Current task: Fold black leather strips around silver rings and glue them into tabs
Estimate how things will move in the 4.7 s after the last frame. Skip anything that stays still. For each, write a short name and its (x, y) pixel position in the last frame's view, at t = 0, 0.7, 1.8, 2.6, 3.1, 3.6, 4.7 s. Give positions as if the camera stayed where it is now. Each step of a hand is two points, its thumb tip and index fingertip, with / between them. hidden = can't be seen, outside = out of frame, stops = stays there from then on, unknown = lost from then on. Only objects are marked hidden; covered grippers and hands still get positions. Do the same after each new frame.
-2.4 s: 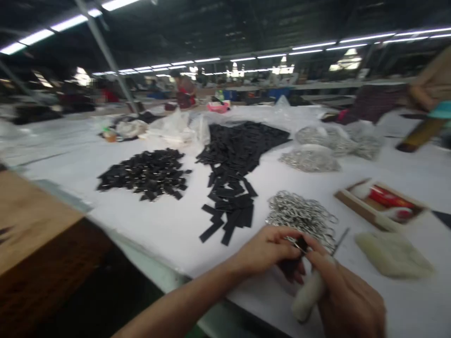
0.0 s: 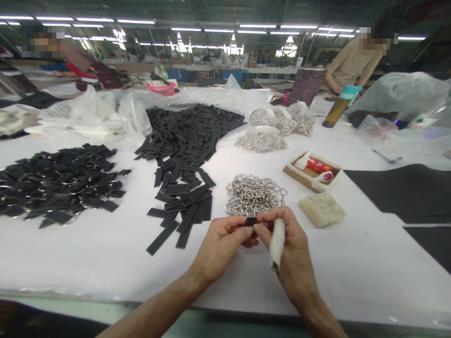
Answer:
awl with white wrapped handle: (278, 240) (281, 242) (274, 240) (286, 242) (394, 260) (397, 238) (378, 213)
black leather strip: (251, 222) (254, 224) (249, 223) (248, 226) (250, 226) (252, 223) (276, 227)
silver metal ring: (252, 216) (255, 219) hidden (255, 225) (255, 227) (257, 225) (282, 229)
left hand: (255, 229)/(262, 233) (259, 233)/(267, 232) (257, 228)/(254, 235) (256, 228)/(256, 233) (256, 227)/(258, 233) (262, 225)/(261, 227) (286, 228)/(284, 235)
right hand: (257, 223)/(264, 222) (261, 225)/(266, 226) (256, 223)/(262, 227) (264, 224)/(272, 227) (350, 226)/(342, 226) (355, 211)/(353, 232) (344, 196)/(349, 215)

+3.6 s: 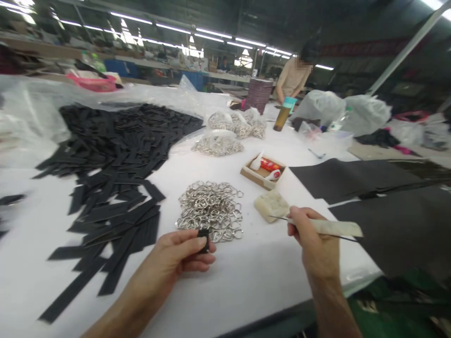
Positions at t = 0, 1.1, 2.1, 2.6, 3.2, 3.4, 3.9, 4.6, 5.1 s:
awl with white wrapped handle: (323, 227) (312, 207) (291, 230) (283, 228) (280, 224) (301, 223) (302, 251) (299, 281) (270, 266)
black leather strip: (204, 240) (229, 239) (228, 242) (230, 243) (230, 248) (226, 248) (225, 246) (221, 248) (138, 275)
silver metal ring: (209, 241) (235, 240) (236, 238) (238, 238) (236, 244) (234, 245) (230, 244) (228, 245) hidden
left hand: (215, 240)/(214, 243) (238, 238)/(238, 245) (235, 244)/(240, 247) (237, 246)/(240, 250) (236, 248)/(240, 259) (233, 249)/(237, 257) (231, 245)/(233, 250) (228, 243)/(230, 254) (147, 281)/(147, 289)
right hand: (294, 209)/(295, 228) (288, 196)/(292, 212) (261, 217)/(264, 237) (255, 217)/(259, 238) (252, 219)/(257, 238) (267, 214)/(269, 232) (261, 227)/(264, 231) (256, 240)/(261, 243) (241, 265)/(247, 251)

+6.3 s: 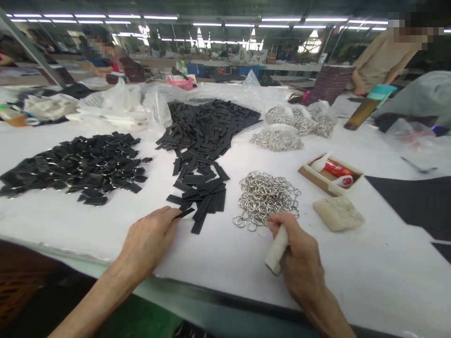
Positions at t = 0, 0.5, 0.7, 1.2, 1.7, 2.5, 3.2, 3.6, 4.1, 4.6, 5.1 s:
awl with white wrapped handle: (278, 247) (269, 248) (281, 250) (299, 255) (287, 248) (276, 248) (267, 252) (281, 244) (282, 245) (278, 249) (268, 253)
black leather strip: (183, 214) (242, 203) (241, 207) (245, 215) (248, 219) (259, 235) (257, 234) (256, 239) (254, 235) (252, 226) (247, 219)
silver metal ring: hidden hidden hidden hidden (278, 226) (267, 225) (259, 220) (261, 221) (261, 219) (250, 223) (245, 215)
left hand: (175, 217)/(182, 219) (248, 205)/(246, 207) (246, 209)/(246, 210) (248, 217)/(250, 217) (253, 221)/(253, 222) (259, 241)/(268, 240) (257, 237)/(264, 213) (256, 242)/(264, 215) (255, 237)/(262, 212) (253, 226)/(257, 209) (248, 219)/(252, 211)
right hand: (276, 228)/(269, 225) (271, 234)/(260, 230) (276, 234)/(270, 225) (292, 236)/(287, 227) (286, 232)/(279, 229) (274, 228)/(269, 230) (268, 228)/(259, 221) (268, 222)/(266, 218) (273, 223)/(271, 214) (271, 231)/(270, 228) (264, 235)/(256, 239)

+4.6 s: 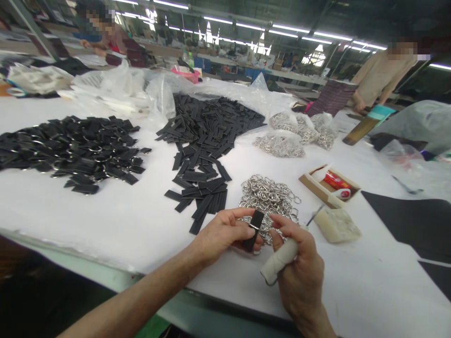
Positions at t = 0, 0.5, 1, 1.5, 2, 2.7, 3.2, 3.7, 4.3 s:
awl with white wrapped handle: (283, 258) (272, 262) (265, 266) (271, 257) (277, 241) (275, 242) (276, 241) (282, 242) (278, 243)
black leather strip: (253, 231) (248, 223) (251, 222) (250, 217) (255, 216) (255, 217) (256, 218) (260, 222) (257, 223)
silver metal ring: (254, 228) (249, 219) (251, 220) (255, 223) (257, 212) hidden hidden hidden hidden
left hand: (258, 232)/(260, 214) (253, 225)/(257, 216) (253, 226)/(253, 215) (256, 220)/(254, 225) (262, 226)/(263, 230) (260, 224)/(261, 232) (259, 224)/(265, 232) (263, 233)/(272, 235) (260, 227)/(261, 236)
right hand: (275, 238)/(276, 235) (267, 242)/(260, 246) (262, 240)/(252, 237) (260, 232)/(264, 228) (262, 222)/(270, 224) (262, 223)/(268, 225) (264, 222)/(269, 223) (267, 222)/(274, 224) (264, 224)/(271, 228)

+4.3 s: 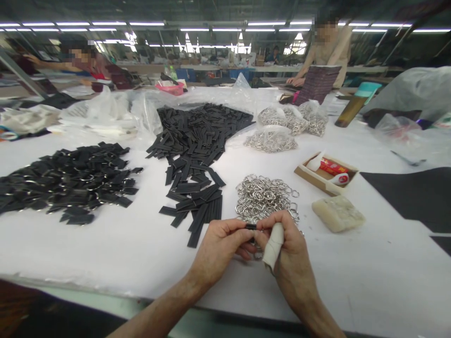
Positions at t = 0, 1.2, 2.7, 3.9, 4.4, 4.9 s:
awl with white wrapped handle: (274, 246) (450, 282) outside (412, 236) (449, 262) (438, 286)
black leather strip: (251, 227) (276, 235) (304, 235) (304, 243) (300, 239) (296, 236)
silver metal ring: hidden (283, 238) (312, 235) (310, 239) (309, 234) (303, 237)
left hand: (255, 231)/(258, 241) (282, 233)/(284, 245) (312, 235)/(312, 242) (312, 242)/(315, 255) (311, 238)/(310, 249) (305, 233)/(303, 245)
right hand: (258, 228)/(265, 231) (383, 236)/(367, 233) (398, 217)/(397, 236) (358, 218)/(368, 241) (381, 224)/(374, 230) (366, 236)/(361, 235)

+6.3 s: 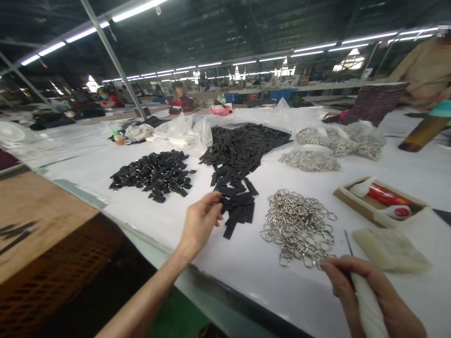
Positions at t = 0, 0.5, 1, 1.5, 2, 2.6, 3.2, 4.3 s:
awl with white wrapped handle: (366, 302) (340, 297) (286, 288) (308, 279) (355, 269) (328, 282) (352, 295) (331, 290)
black leather strip: (232, 224) (231, 226) (230, 228) (236, 206) (264, 213) (299, 256) (297, 255) (296, 243)
silver metal ring: hidden hidden hidden hidden (318, 247) (312, 246) (299, 251) (303, 248)
left hand: (222, 206)/(220, 196) (240, 218)/(241, 215) (236, 217)/(237, 215) (238, 208)/(237, 210) (263, 218)/(262, 223) (301, 260)/(309, 262) (303, 256)/(306, 242) (305, 246)/(307, 254)
right hand: (327, 270)/(334, 265) (319, 266)/(317, 261) (289, 265)/(280, 267) (307, 256)/(297, 256) (323, 245)/(329, 247) (320, 253)/(316, 252) (329, 256)/(332, 256) (308, 258)/(313, 258)

